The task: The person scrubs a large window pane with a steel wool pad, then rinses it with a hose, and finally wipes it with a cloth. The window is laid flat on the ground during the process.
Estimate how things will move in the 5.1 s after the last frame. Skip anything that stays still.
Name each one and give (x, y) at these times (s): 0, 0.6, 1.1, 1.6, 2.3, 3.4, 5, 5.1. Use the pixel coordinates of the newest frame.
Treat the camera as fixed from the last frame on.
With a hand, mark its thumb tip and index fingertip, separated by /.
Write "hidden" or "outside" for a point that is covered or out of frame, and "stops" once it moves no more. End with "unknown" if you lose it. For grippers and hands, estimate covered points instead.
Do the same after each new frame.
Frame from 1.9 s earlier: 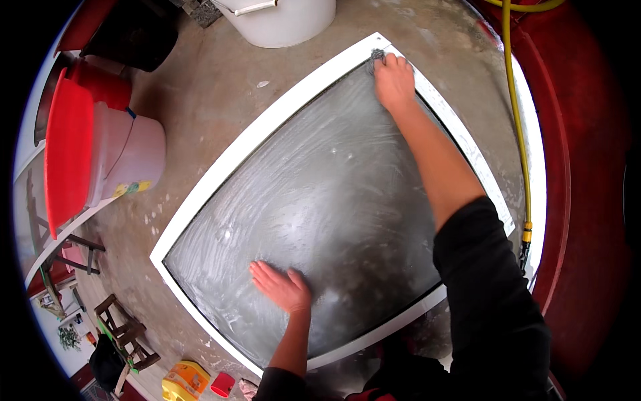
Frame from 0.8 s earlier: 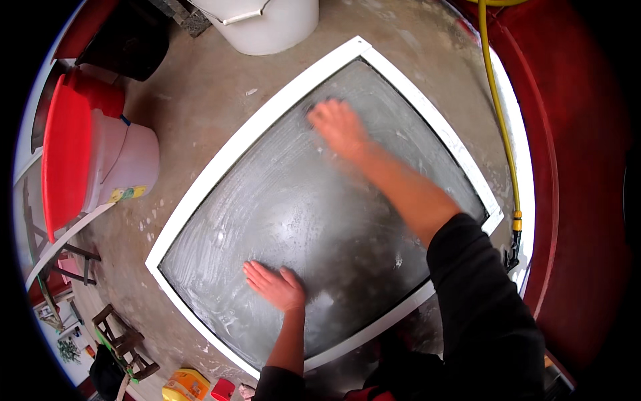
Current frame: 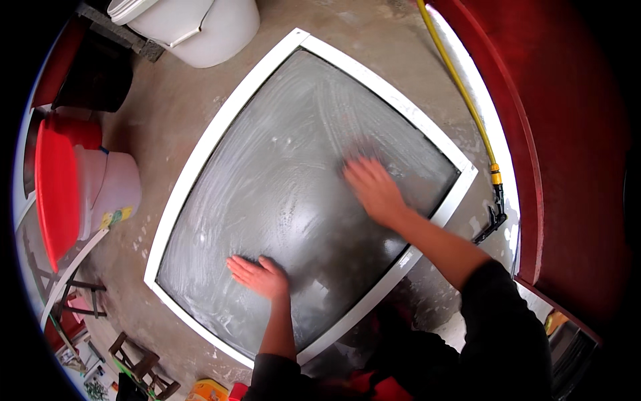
steel wool pad: (356, 160) (441, 154) (459, 172) (448, 176) (435, 164) (438, 178) (421, 147) (416, 143)
right hand: (361, 176)/(350, 159) (427, 178)/(427, 159) (444, 191)/(449, 170) (438, 190)/(445, 169) (433, 183)/(442, 160) (434, 195)/(448, 174) (422, 168)/(436, 149) (417, 161)/(429, 141)

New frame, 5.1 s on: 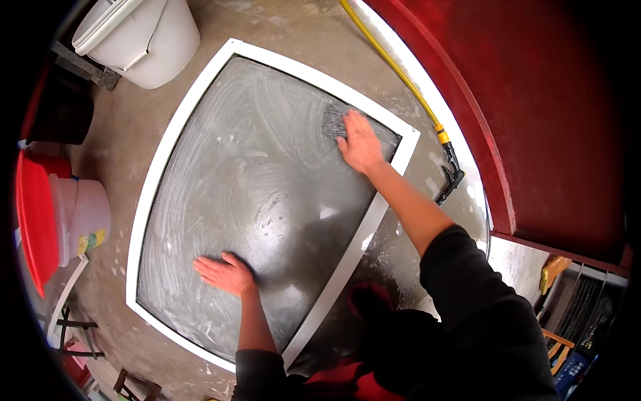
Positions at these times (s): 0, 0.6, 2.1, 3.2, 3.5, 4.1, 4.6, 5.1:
steel wool pad: (339, 122) (366, 141) (375, 139) (361, 159) (362, 158) (360, 146) (364, 145) (345, 133)
right hand: (343, 139)/(351, 118) (365, 158)/(374, 139) (370, 156)/(383, 139) (362, 174)/(376, 153) (366, 175)/(373, 152) (369, 163)/(369, 138) (368, 163)/(372, 139) (350, 151)/(354, 128)

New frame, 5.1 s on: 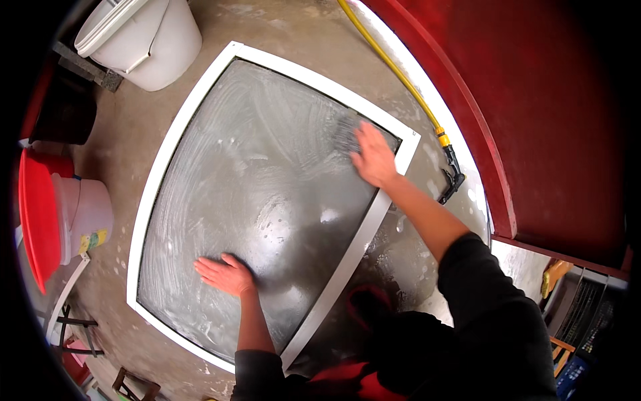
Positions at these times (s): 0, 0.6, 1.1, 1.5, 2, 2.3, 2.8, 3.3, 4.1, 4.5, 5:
steel wool pad: (349, 135) (312, 113) (290, 100) (273, 90) (286, 97) (312, 119) (304, 134) (254, 162) (190, 205) (209, 102) (210, 147)
right hand: (353, 153)/(358, 130) (321, 133)/(322, 108) (304, 119)/(302, 97) (282, 105)/(282, 85) (302, 112)/(298, 91) (323, 136)/(320, 114) (320, 150)/(314, 126) (266, 168)/(254, 145) (207, 207)/(193, 194) (215, 105)/(218, 92) (212, 151)/(201, 143)

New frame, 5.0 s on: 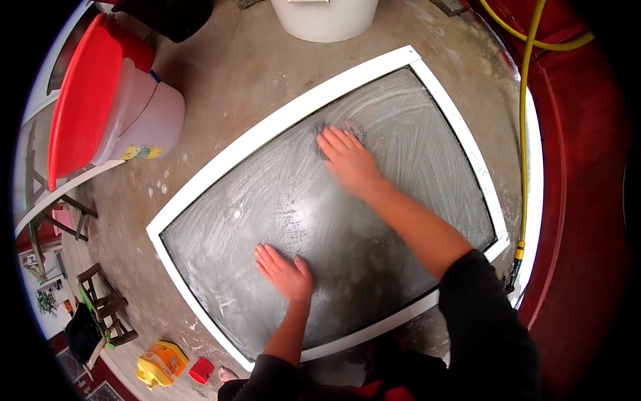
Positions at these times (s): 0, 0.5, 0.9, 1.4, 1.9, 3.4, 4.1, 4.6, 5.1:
steel wool pad: (339, 137) (380, 98) (373, 104) (430, 124) (296, 171) (234, 172) (300, 238) (362, 218) (446, 340)
right hand: (339, 142)/(331, 126) (377, 109)/(375, 98) (372, 121)/(369, 109) (391, 180)/(390, 166) (303, 190)/(302, 177) (251, 173)/(249, 159) (323, 238)/(316, 229) (367, 236)/(360, 221) (467, 319)/(471, 305)

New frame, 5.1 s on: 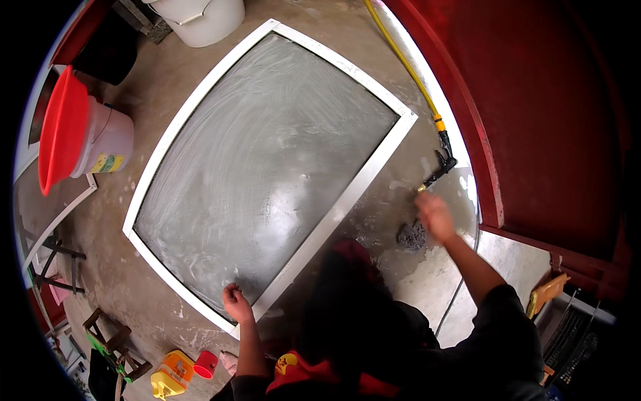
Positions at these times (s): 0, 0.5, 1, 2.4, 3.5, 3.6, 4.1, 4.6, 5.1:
yellow hose with black spray nozzle: (445, 164) (449, 165) (335, 196) (269, 368) (289, 367) (287, 368) (303, 353) (348, 314) (423, 261)
left hand: (235, 291)/(236, 286) (275, 301)/(282, 299) (264, 273)/(270, 263) (234, 307)/(235, 308) (235, 306)/(238, 300) (234, 309)/(236, 303) (237, 301)/(240, 299) (235, 307)/(236, 304) (233, 304)/(235, 303)
right hand: (424, 211)/(420, 195) (449, 168)/(446, 164) (364, 202)/(347, 176) (292, 343)/(284, 344) (298, 346)/(294, 345) (298, 347)/(295, 345) (315, 331)/(312, 329) (365, 293)/(362, 290) (439, 248)/(435, 241)

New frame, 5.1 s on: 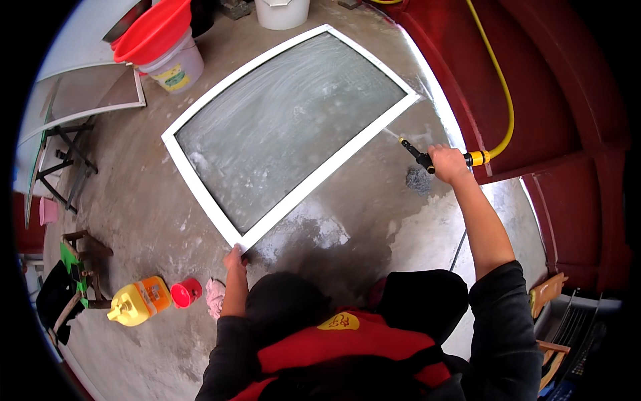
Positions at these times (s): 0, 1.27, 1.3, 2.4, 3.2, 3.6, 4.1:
yellow hose with black spray nozzle: (427, 160) (339, 224) (332, 228) (279, 231) (305, 226) (362, 173) (414, 149)
left hand: (235, 243)/(236, 246) (234, 239)/(240, 249) (233, 239)/(241, 249) (230, 233)/(238, 246) (220, 237)/(232, 250) (213, 234)/(229, 249) (213, 232)/(225, 244)
right hand: (438, 162)/(434, 156) (351, 214)/(349, 211) (344, 219)/(342, 216) (290, 222)/(287, 220) (319, 217)/(316, 213) (377, 177)/(373, 168) (422, 159)/(424, 149)

